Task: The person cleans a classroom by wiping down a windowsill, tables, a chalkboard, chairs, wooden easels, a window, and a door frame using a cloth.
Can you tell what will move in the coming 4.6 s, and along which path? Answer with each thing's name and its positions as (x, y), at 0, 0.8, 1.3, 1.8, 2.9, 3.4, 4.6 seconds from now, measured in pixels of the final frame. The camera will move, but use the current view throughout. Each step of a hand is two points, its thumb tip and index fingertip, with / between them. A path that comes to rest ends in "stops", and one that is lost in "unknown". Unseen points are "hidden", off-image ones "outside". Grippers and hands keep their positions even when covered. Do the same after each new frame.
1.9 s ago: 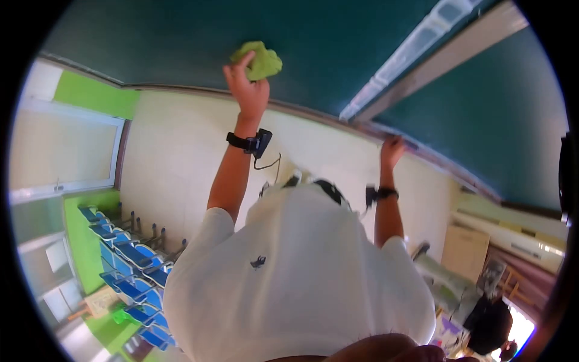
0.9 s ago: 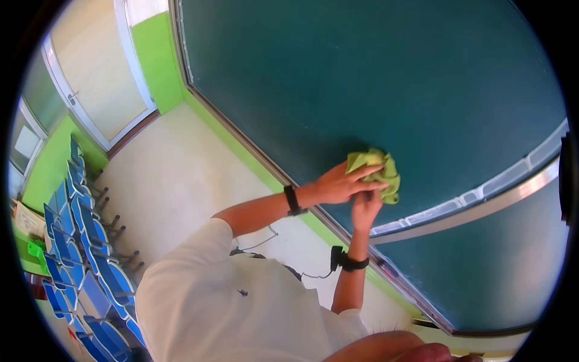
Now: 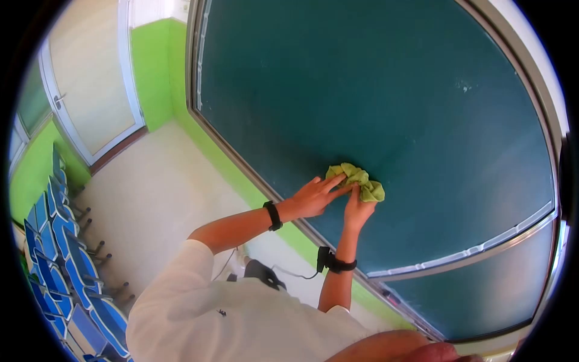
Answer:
green cleaning cloth: (356, 181) (427, 71) (365, 68) (414, 164) (238, 43) (236, 9) (341, 136)
left hand: (327, 197)/(352, 184) (322, 54)/(327, 36) (278, 58)/(293, 48) (236, 62)/(252, 55) (209, 55)/(220, 45) (208, 28)/(217, 13) (312, 131)/(329, 128)
right hand: (357, 182)/(367, 179) (416, 72)/(439, 77) (351, 76)/(379, 60) (422, 157)/(437, 167) (224, 52)/(237, 39) (226, 19)/(241, 3) (363, 149)/(394, 159)

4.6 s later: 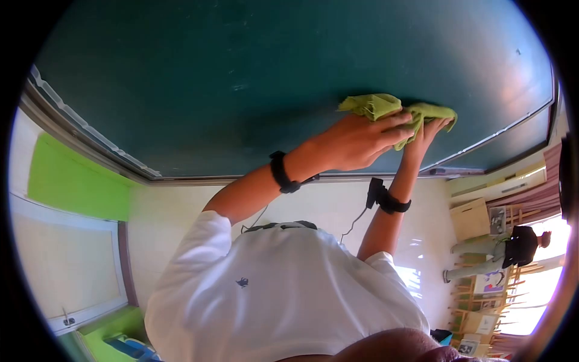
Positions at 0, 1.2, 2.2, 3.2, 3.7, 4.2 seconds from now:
green cleaning cloth: (398, 115) (252, 151) (212, 358) outside outside outside
left hand: (387, 143)/(410, 133) (217, 179)/(228, 169) (222, 357)/(225, 359) outside outside outside
right hand: (417, 113)/(443, 106) (240, 157)/(259, 137) (215, 355)/(217, 347) outside outside outside

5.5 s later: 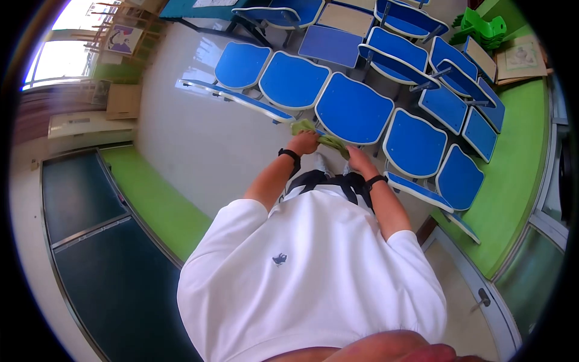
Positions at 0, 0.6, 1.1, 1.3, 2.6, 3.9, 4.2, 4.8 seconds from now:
green cleaning cloth: (322, 138) (336, 146) (276, 115) (253, 110) (257, 107) (194, 85) (182, 81) (196, 83)
left hand: (317, 143)/(318, 138) (320, 144)/(329, 140) (264, 123)/(267, 120) (246, 119)/(249, 108) (239, 106)/(246, 100) (186, 91)/(188, 83) (181, 84)/(181, 81) (190, 86)/(193, 85)
right hand: (351, 155)/(345, 147) (355, 163)/(358, 159) (281, 121)/(284, 114) (260, 117)/(263, 109) (273, 111)/(281, 104) (207, 89)/(207, 75) (192, 87)/(188, 73) (197, 89)/(202, 87)

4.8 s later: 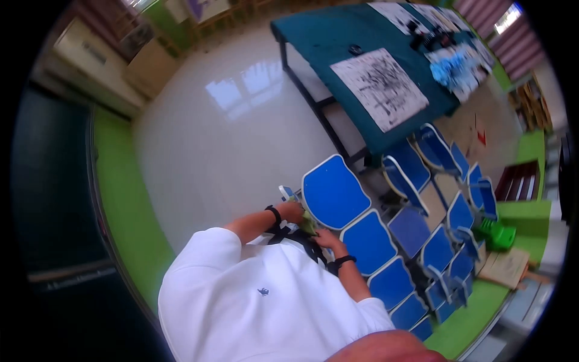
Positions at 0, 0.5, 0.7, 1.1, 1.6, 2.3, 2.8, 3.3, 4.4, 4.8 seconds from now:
green cleaning cloth: (308, 222) (326, 247) (318, 237) (278, 180) (227, 117) (304, 105) (342, 88) (351, 97) (370, 128) (343, 80)
left hand: (299, 220)/(298, 215) (312, 246)/(314, 246) (302, 232)/(304, 232) (274, 189)/(280, 187) (227, 128)/(239, 124) (307, 107)/(304, 115) (338, 93)/(342, 85) (342, 88)/(350, 93) (332, 76)/(342, 76) (336, 75)/(347, 69)
right hand: (311, 238)/(311, 233) (321, 254)/(324, 252) (314, 246)/(317, 243) (276, 185)/(275, 176) (228, 128)/(233, 119) (314, 15)/(315, 7) (354, 26)/(353, 18) (350, 102)/(356, 102) (373, 127)/(384, 130) (344, 78)/(348, 82)

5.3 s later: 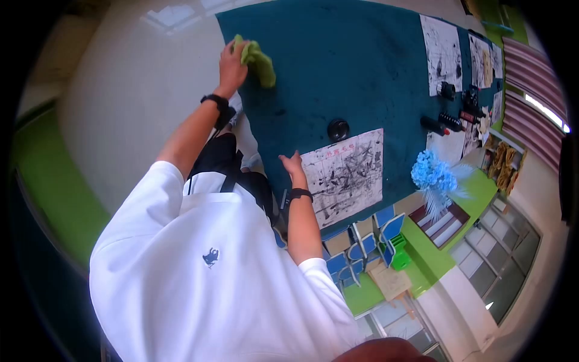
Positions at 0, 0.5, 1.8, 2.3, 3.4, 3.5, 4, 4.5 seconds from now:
green cleaning cloth: (255, 61) (257, 57) outside (270, 78) (278, 148) (280, 159) (278, 167) (293, 191)
left hand: (241, 62)/(248, 41) (247, 89)/(254, 79) (246, 4)/outside (261, 96)/(276, 92) (229, 41)/(239, 31) (238, 44)/(244, 39) (295, 95)/(306, 94) (301, 124)/(312, 125)
right hand: (278, 156)/(299, 149) (282, 155)/(294, 150) (283, 134)/(281, 129) (261, 116)/(277, 114) (286, 154)/(292, 160) (284, 134)/(292, 140) (274, 175)/(282, 175) (315, 190)/(319, 190)

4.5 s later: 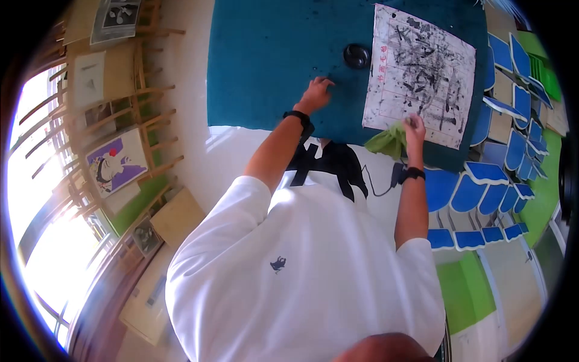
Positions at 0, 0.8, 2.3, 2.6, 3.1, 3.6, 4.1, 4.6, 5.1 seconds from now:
green cleaning cloth: (388, 141) (391, 142) (366, 134) (414, 122) (343, 119) (243, 105) (255, 78) (206, 126) (181, 169)
left hand: (327, 95)/(333, 84) (328, 101)/(334, 90) (339, 113)/(347, 90) (324, 106)/(316, 80) (299, 137)/(300, 113) (241, 131)/(229, 110) (218, 129)/(212, 112) (210, 147)/(206, 138) (178, 184)/(170, 176)
right hand: (403, 121)/(408, 116) (396, 137)/(398, 122) (368, 141)/(368, 125) (413, 127)/(422, 117) (332, 122)/(350, 120) (235, 108)/(249, 105) (253, 84)/(261, 74) (211, 132)/(208, 123) (189, 168)/(185, 161)

